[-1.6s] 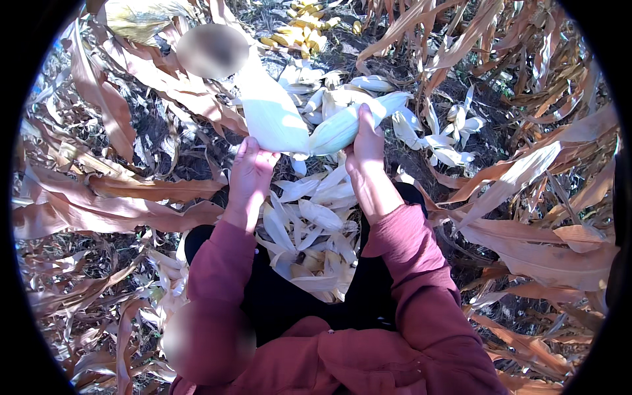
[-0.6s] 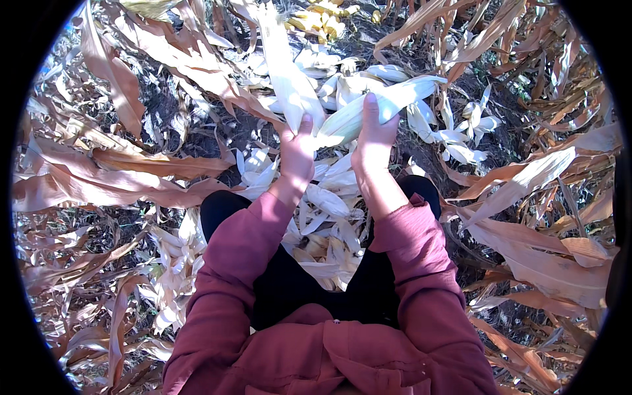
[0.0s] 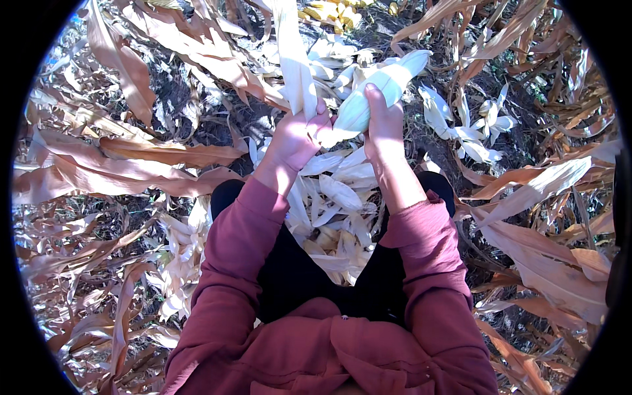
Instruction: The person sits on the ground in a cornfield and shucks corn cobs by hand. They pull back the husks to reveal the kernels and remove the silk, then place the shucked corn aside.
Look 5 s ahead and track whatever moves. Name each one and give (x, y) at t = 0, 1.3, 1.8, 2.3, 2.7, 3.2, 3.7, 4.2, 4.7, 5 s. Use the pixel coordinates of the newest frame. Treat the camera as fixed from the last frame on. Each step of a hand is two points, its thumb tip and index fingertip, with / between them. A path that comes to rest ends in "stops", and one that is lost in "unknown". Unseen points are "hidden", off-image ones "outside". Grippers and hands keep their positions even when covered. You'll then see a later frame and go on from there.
ear of corn: (375, 97) (322, 113) (324, 122) (321, 123) (316, 126) (354, 124) (418, 110) (414, 128) (401, 157) (405, 158)
left hand: (317, 106)/(321, 108) (319, 122)/(330, 118) (310, 122)/(322, 117) (306, 118)/(319, 110) (305, 116)/(317, 112) (325, 121)/(335, 134) (254, 111)/(259, 106) (372, 169)/(364, 151) (382, 227)/(368, 222) (383, 232)/(372, 232)
right hand: (372, 88)/(373, 84) (326, 160)/(349, 113) (331, 169)/(348, 122) (331, 177)/(341, 130) (326, 172)/(336, 127) (348, 123)/(353, 117) (472, 99)/(452, 95) (445, 97)/(430, 100) (400, 105)/(395, 116) (408, 105)/(398, 119)

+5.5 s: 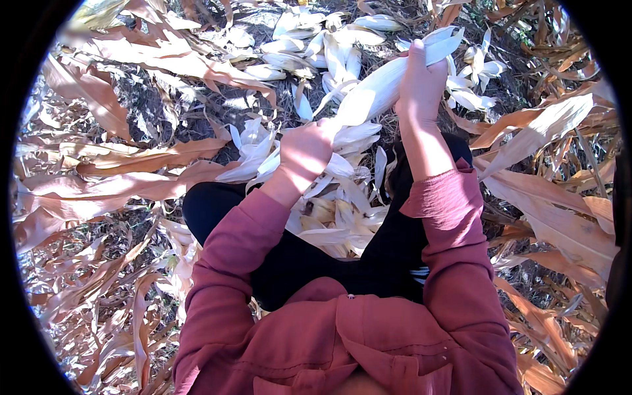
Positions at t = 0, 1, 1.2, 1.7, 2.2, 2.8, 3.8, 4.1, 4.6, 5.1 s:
ear of corn: (387, 87) (358, 87) (352, 90) (349, 95) (340, 91) (334, 94) (328, 101) (325, 105) (324, 102) (315, 110)
left hand: (327, 134)/(329, 131) (338, 124)/(345, 111) (332, 122)/(337, 121) (333, 131)/(330, 135) (332, 133)/(331, 126) (327, 121)/(322, 122) (321, 112)/(315, 115) (310, 108)/(307, 111) (302, 98)/(300, 94) (292, 95)/(305, 100)
right hand: (414, 45)/(412, 50) (375, 47)/(365, 50) (348, 61)/(352, 59) (334, 76)/(352, 60) (323, 89)/(346, 63) (316, 97)/(337, 68) (322, 90)/(330, 71) (319, 88)/(328, 71) (309, 104)/(324, 93) (305, 116)/(311, 87)

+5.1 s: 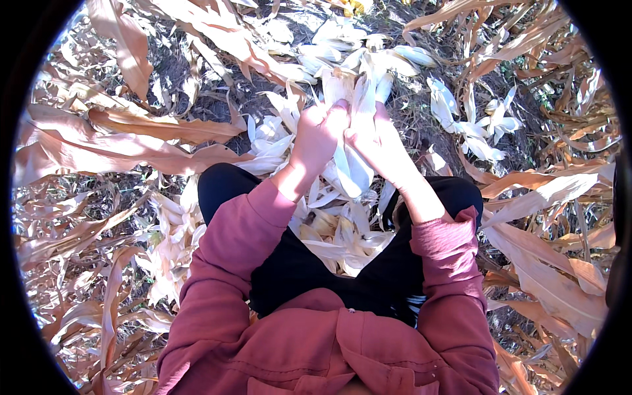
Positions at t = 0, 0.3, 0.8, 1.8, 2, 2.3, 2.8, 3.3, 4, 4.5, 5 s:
ear of corn: (359, 128) (359, 126) (367, 128) (444, 119) (405, 124) (383, 106) (338, 101) (336, 102) (332, 105) (360, 116) (396, 88)
left hand: (343, 108)/(352, 116) (338, 107)/(348, 118) (330, 100)/(342, 107) (377, 185)/(369, 182) (385, 153)/(384, 133) (377, 136)/(374, 125) (334, 89)/(339, 86) (318, 97)/(327, 89) (307, 89)/(316, 89) (316, 102)/(319, 102) (245, 92)/(248, 89)
right hand: (350, 131)/(359, 105) (353, 120)/(366, 103) (372, 113)/(368, 109) (470, 94)/(450, 96) (437, 95)/(407, 97) (416, 90)/(399, 84) (338, 148)/(364, 109) (335, 151)/(358, 110) (334, 154)/(352, 117) (352, 118)/(353, 107) (436, 84)/(414, 82)

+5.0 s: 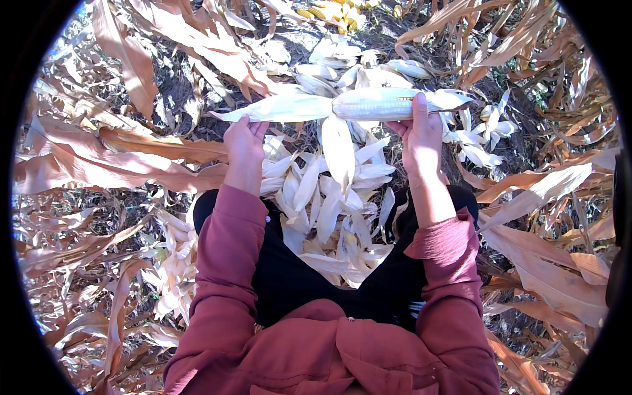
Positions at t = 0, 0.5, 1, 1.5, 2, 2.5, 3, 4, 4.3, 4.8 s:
ear of corn: (385, 104) (359, 127) (349, 145) (415, 113) (370, 141) (362, 123) (363, 125) (366, 132) (358, 127) (347, 119)
left hand: (245, 114)/(248, 111) (347, 134)/(346, 116) (319, 122)/(325, 123) (266, 126)/(268, 127) (377, 170)/(356, 126) (367, 165)/(356, 142) (368, 170)/(355, 142) (375, 170)/(366, 142) (367, 160)/(369, 147) (355, 157)/(353, 136)
right hand: (422, 96)/(402, 96) (345, 157)/(353, 132) (342, 146)/(347, 127) (440, 101)/(428, 95) (370, 136)/(372, 124) (383, 118)/(384, 111) (383, 121)/(385, 119) (387, 124)/(392, 123) (395, 120)/(392, 119) (377, 122)/(386, 110)

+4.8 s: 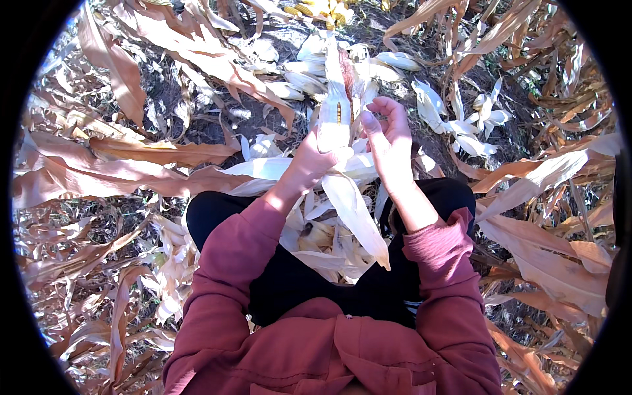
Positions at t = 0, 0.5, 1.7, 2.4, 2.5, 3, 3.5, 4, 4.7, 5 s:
ear of corn: (335, 114) (333, 115) (296, 98) (327, 114) (327, 116) (324, 124) stops
left hand: (345, 152)/(343, 131) (343, 150)/(333, 127) (312, 133)/(308, 119) (318, 132)/(336, 133) (324, 127)/(331, 120) (308, 115)/(306, 105) (302, 118)/(307, 113) (302, 117)/(307, 113) (311, 124)/(306, 120) (304, 122)/(307, 120)
right hand: (365, 116)/(375, 103) (362, 121)/(365, 125) (416, 98)/(435, 93) (319, 160)/(329, 131) (321, 157)/(339, 133) (324, 160)/(344, 133) stops

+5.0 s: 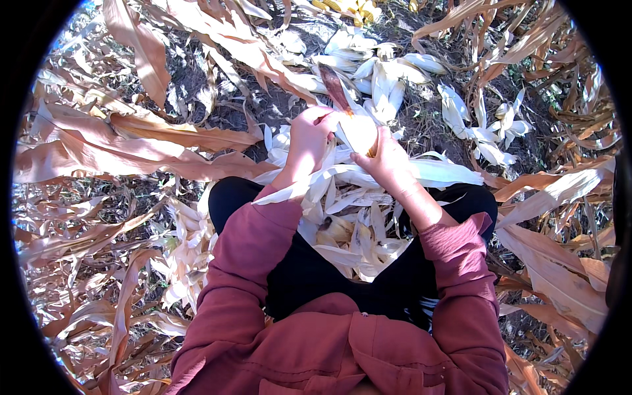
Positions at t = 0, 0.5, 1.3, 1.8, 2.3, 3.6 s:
ear of corn: (355, 124) (352, 120) (417, 116) (413, 107) (399, 94) (345, 122)
left hand: (336, 116)/(338, 114) (328, 112)/(331, 113) (387, 161)/(379, 161) (385, 162)/(386, 153) (354, 125)/(355, 120) (319, 100)/(323, 97)
right hand: (354, 157)/(375, 135) (349, 156)/(366, 140) (413, 110)/(405, 107) (390, 116)/(404, 109) (381, 130)/(407, 104) (359, 158)/(372, 120)

